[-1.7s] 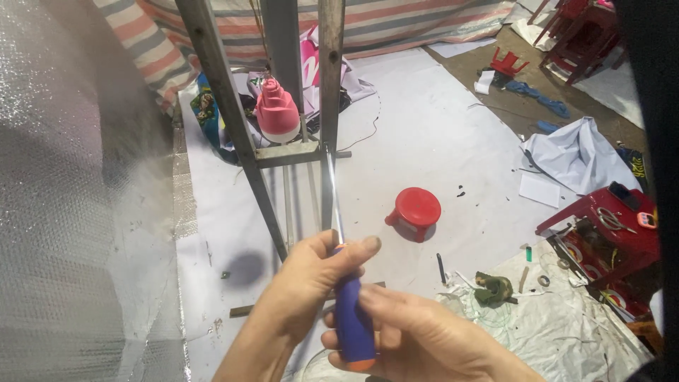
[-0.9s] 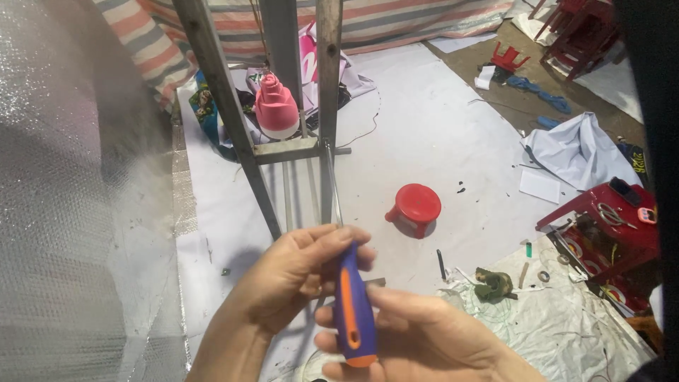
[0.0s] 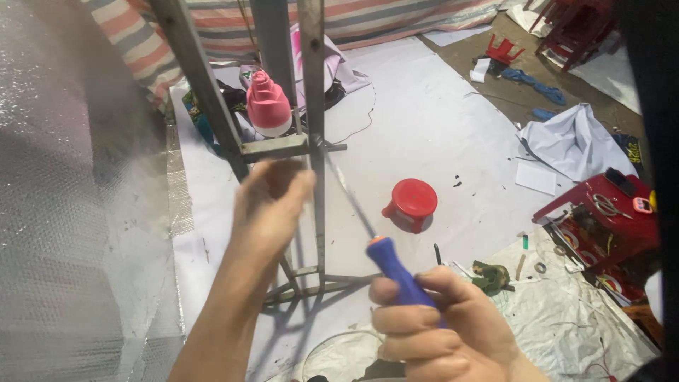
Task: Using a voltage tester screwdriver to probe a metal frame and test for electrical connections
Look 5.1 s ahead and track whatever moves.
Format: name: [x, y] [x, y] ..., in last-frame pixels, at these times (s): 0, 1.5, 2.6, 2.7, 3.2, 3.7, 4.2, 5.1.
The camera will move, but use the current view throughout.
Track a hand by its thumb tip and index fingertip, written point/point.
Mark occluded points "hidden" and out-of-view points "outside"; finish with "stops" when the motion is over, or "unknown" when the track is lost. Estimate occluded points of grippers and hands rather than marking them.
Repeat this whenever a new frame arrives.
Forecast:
blue and orange screwdriver: [382, 253] [432, 231] [433, 235] [432, 235] [429, 233] [424, 230] [430, 230] [393, 233]
left hand: [309, 171]/[307, 171] [297, 141]/[293, 145] [305, 145]/[309, 144] [304, 148]/[310, 143] [299, 144]/[313, 153] [297, 140]/[298, 163] [291, 139]/[308, 142] [312, 185]/[306, 137]
right hand: [422, 277]/[395, 290] [440, 245]/[439, 259] [436, 249]/[439, 263] [435, 250]/[438, 262] [430, 246]/[433, 259] [424, 242]/[428, 256] [430, 241]/[434, 255] [399, 258]/[401, 279]

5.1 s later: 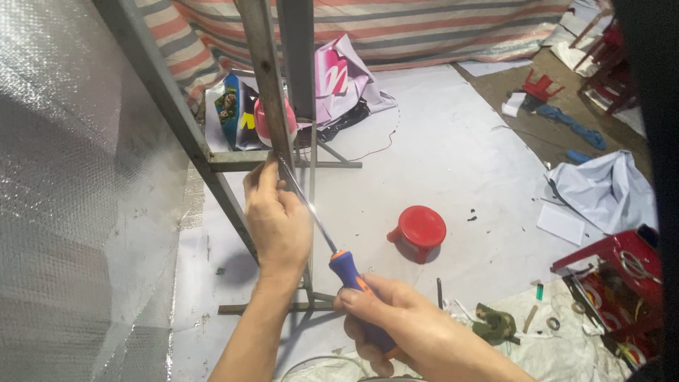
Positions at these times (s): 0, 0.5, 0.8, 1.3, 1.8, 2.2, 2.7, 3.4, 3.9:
blue and orange screwdriver: [342, 262] [318, 271] [310, 277] [300, 275] [341, 316] [289, 339] [246, 305] stops
left hand: [279, 200]/[280, 152] [272, 199]/[274, 150] [271, 201]/[275, 150] [264, 198]/[279, 153] [264, 216]/[272, 191] [220, 306]/[241, 292] [239, 237]/[243, 232] [242, 237]/[254, 233] [240, 238]/[255, 235]
right hand: [341, 290]/[343, 311] [311, 300]/[304, 315] [302, 306]/[295, 321] [294, 295]/[301, 311] [332, 337]/[342, 360] [287, 355]/[298, 376] [234, 317]/[239, 329] [231, 313]/[236, 324] [230, 316]/[234, 327]

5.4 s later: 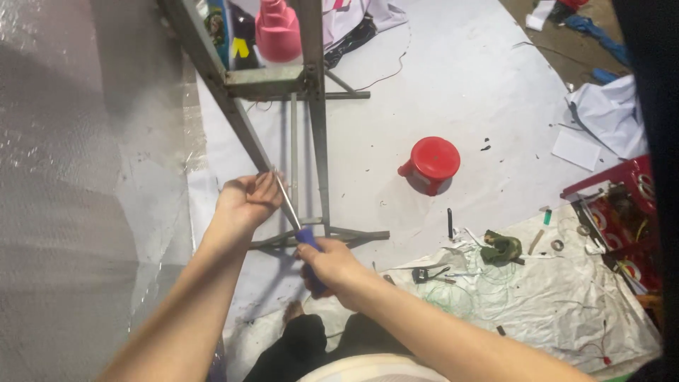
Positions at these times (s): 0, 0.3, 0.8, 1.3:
blue and orange screwdriver: [304, 236] [299, 245] stops
right hand: [300, 247]/[298, 258] [298, 256]/[295, 267] [298, 257]/[296, 268] [294, 261]/[293, 270]

